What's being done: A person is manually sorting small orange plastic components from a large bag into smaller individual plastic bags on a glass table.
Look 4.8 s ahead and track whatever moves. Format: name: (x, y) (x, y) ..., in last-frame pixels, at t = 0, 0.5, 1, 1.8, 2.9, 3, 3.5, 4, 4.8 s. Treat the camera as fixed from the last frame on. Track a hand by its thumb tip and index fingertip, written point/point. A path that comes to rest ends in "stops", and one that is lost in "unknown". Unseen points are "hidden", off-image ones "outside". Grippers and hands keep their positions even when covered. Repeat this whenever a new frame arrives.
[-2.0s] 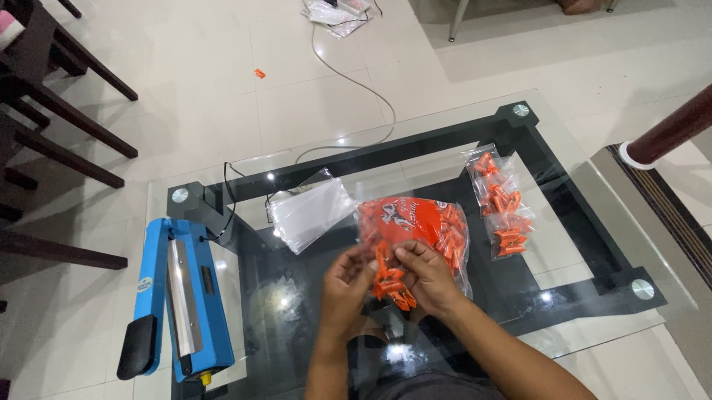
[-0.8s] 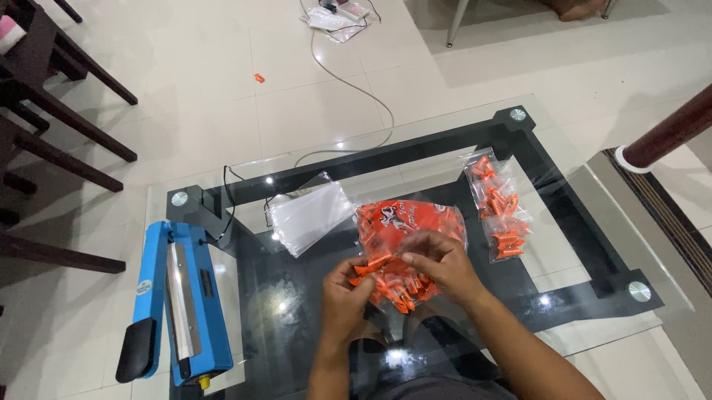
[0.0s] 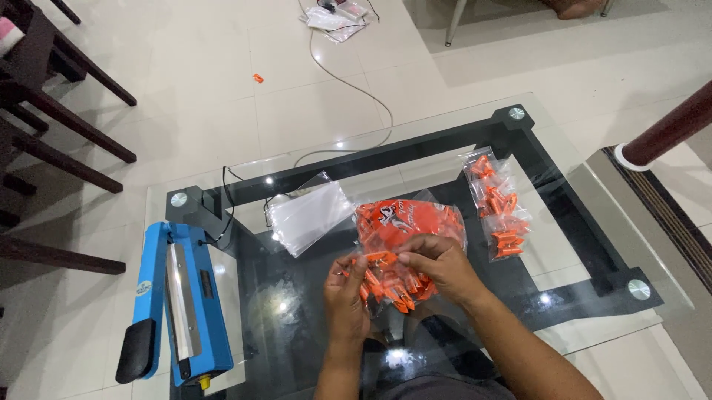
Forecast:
small clear plastic bag of orange pieces: (384, 260) (389, 262) (381, 262) (388, 248) (377, 250) (379, 252) (366, 258) (365, 259) (372, 265)
left hand: (363, 259)/(358, 258) (364, 266)/(353, 242) (362, 262)/(358, 250) (369, 263)/(366, 252) (362, 275)/(354, 256) (358, 281)/(349, 259) (331, 262)/(326, 246) (348, 261)/(330, 236) (359, 269)/(355, 245)
right hand: (401, 257)/(400, 255) (399, 272)/(388, 268) (405, 265)/(397, 261) (409, 234)/(405, 231) (407, 240)/(429, 198) (419, 227)/(432, 189) (414, 256)/(403, 252) (403, 286)/(375, 268) (413, 324)/(385, 290)

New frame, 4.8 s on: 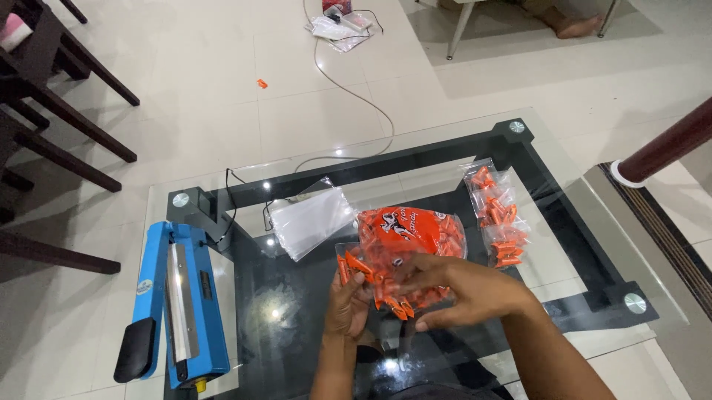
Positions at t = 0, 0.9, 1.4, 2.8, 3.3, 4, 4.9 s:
small clear plastic bag of orange pieces: (376, 270) (399, 270) (392, 254) (389, 255) (391, 258) (400, 268) (498, 255)
left hand: (362, 274)/(358, 251) (382, 292)/(378, 265) (372, 266)/(377, 253) (371, 270)/(367, 251) (365, 271)/(368, 256) (384, 273)/(378, 256) (411, 292)/(386, 268)
right hand: (418, 330)/(389, 295) (428, 251)/(419, 258) (408, 264)/(403, 221) (414, 262)/(408, 241) (414, 264)/(406, 249) (412, 243)/(407, 242) (503, 263)/(508, 248)

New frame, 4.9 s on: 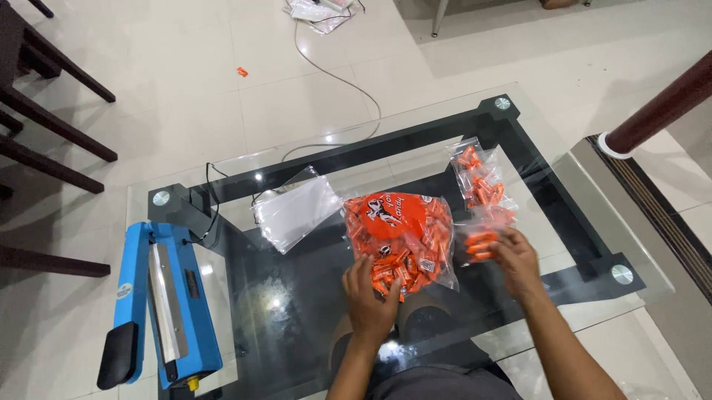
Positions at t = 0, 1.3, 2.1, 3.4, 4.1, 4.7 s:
small clear plastic bag of orange pieces: (484, 237) (497, 206) (504, 204) stops
small clear plastic bag: hidden hidden hidden (297, 208) (352, 261) (364, 267)
left hand: (397, 279)/(372, 257) (411, 295)/(370, 260) (405, 294)/(368, 263) (297, 228)/(294, 229) (316, 289)/(325, 284) (324, 276)/(307, 249)
right hand: (490, 244)/(494, 229) (480, 228)/(499, 197) (409, 292)/(403, 286) (380, 283)/(374, 269) (381, 258)/(390, 208) (389, 268)/(390, 267)

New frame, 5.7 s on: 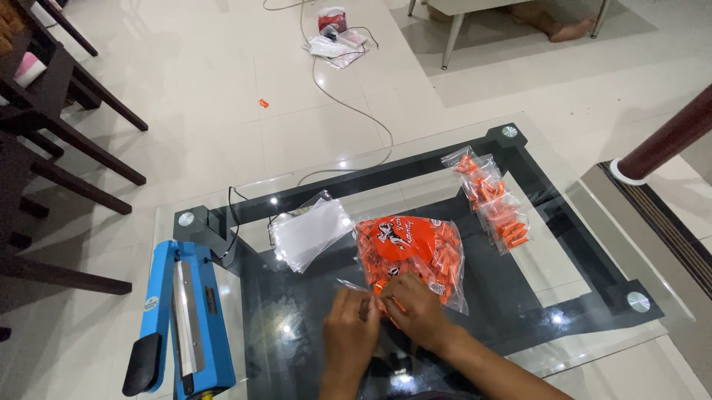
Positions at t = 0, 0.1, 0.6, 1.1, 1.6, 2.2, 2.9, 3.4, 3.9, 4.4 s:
small clear plastic bag: (365, 291) (361, 291) (347, 288) (349, 300) (346, 302) (342, 303) (332, 302) (333, 302) (334, 301) (343, 301)
small orange wrapped piece: hidden hidden hidden hidden hidden hidden hidden hidden (395, 281) (353, 301)
left hand: (371, 302)/(370, 302) (373, 299)/(370, 301) (379, 300)/(376, 305) (317, 286)/(346, 284) (323, 283)/(336, 283) (320, 286)/(335, 283) (305, 288)/(323, 279) (303, 288)/(321, 280) (304, 292)/(328, 282) (315, 295)/(342, 280)
right hand: (382, 295)/(384, 299) (384, 293)/(391, 302) (378, 307)/(368, 299) (367, 326)/(359, 314) (366, 333)/(350, 322) (369, 341)/(366, 333) (400, 307)/(395, 288) (417, 323)/(398, 285) (398, 289)/(398, 272) (373, 311)/(373, 295)

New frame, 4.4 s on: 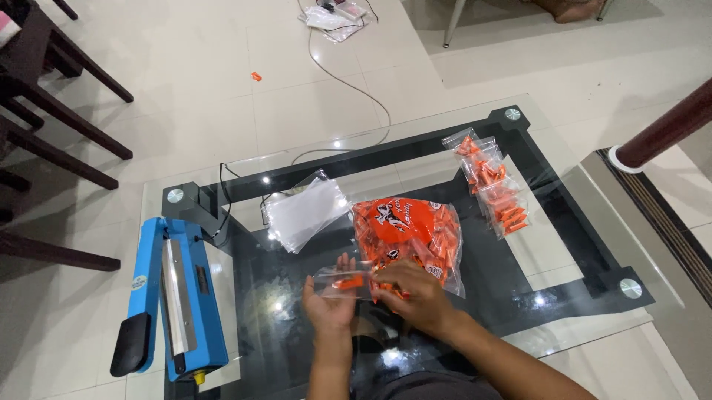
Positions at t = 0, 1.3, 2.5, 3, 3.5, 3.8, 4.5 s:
small clear plastic bag: (340, 283) (339, 274) (340, 276) (351, 277) (348, 264) stops
small orange wrapped piece: (349, 283) (322, 278) (324, 281) (334, 280) (335, 267) (336, 263) (330, 271)
left hand: (311, 276)/(339, 262) (313, 272)/(339, 254) (316, 274)/(341, 259) (328, 273)/(352, 259) (322, 279)/(343, 261) (323, 272)/(340, 263) (327, 269)/(348, 259)
right hand: (372, 294)/(373, 279) (405, 293)/(401, 274) (403, 275)/(401, 265) (377, 279)/(372, 263) (413, 321)/(394, 279) (416, 314)/(403, 292) (403, 275)/(405, 252)

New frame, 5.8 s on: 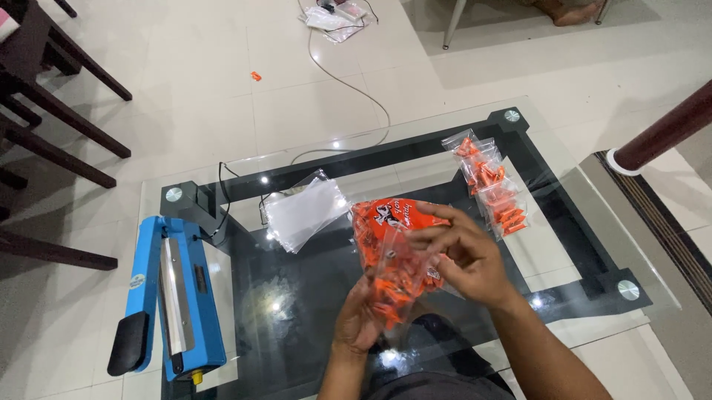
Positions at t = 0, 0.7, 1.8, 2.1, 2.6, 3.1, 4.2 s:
small clear plastic bag: (400, 276) (385, 254) (387, 264) (386, 268) (388, 260) (390, 264) (387, 256)
bunch of small orange wrapped pieces: (392, 296) (385, 266) (389, 282) (395, 289) (392, 276) (393, 282) (388, 274)
left hand: (372, 287)/(382, 264) (366, 272)/(359, 252) (366, 267)/(363, 261) (387, 274)/(374, 257) (374, 263)/(374, 259) (371, 261)/(372, 256) (362, 263)/(356, 252)
right hand: (432, 256)/(426, 254) (410, 257)/(401, 253) (409, 259)/(408, 257) (406, 257)/(403, 258) (405, 261)/(400, 253) (407, 258)/(400, 252) (409, 260)/(404, 231)

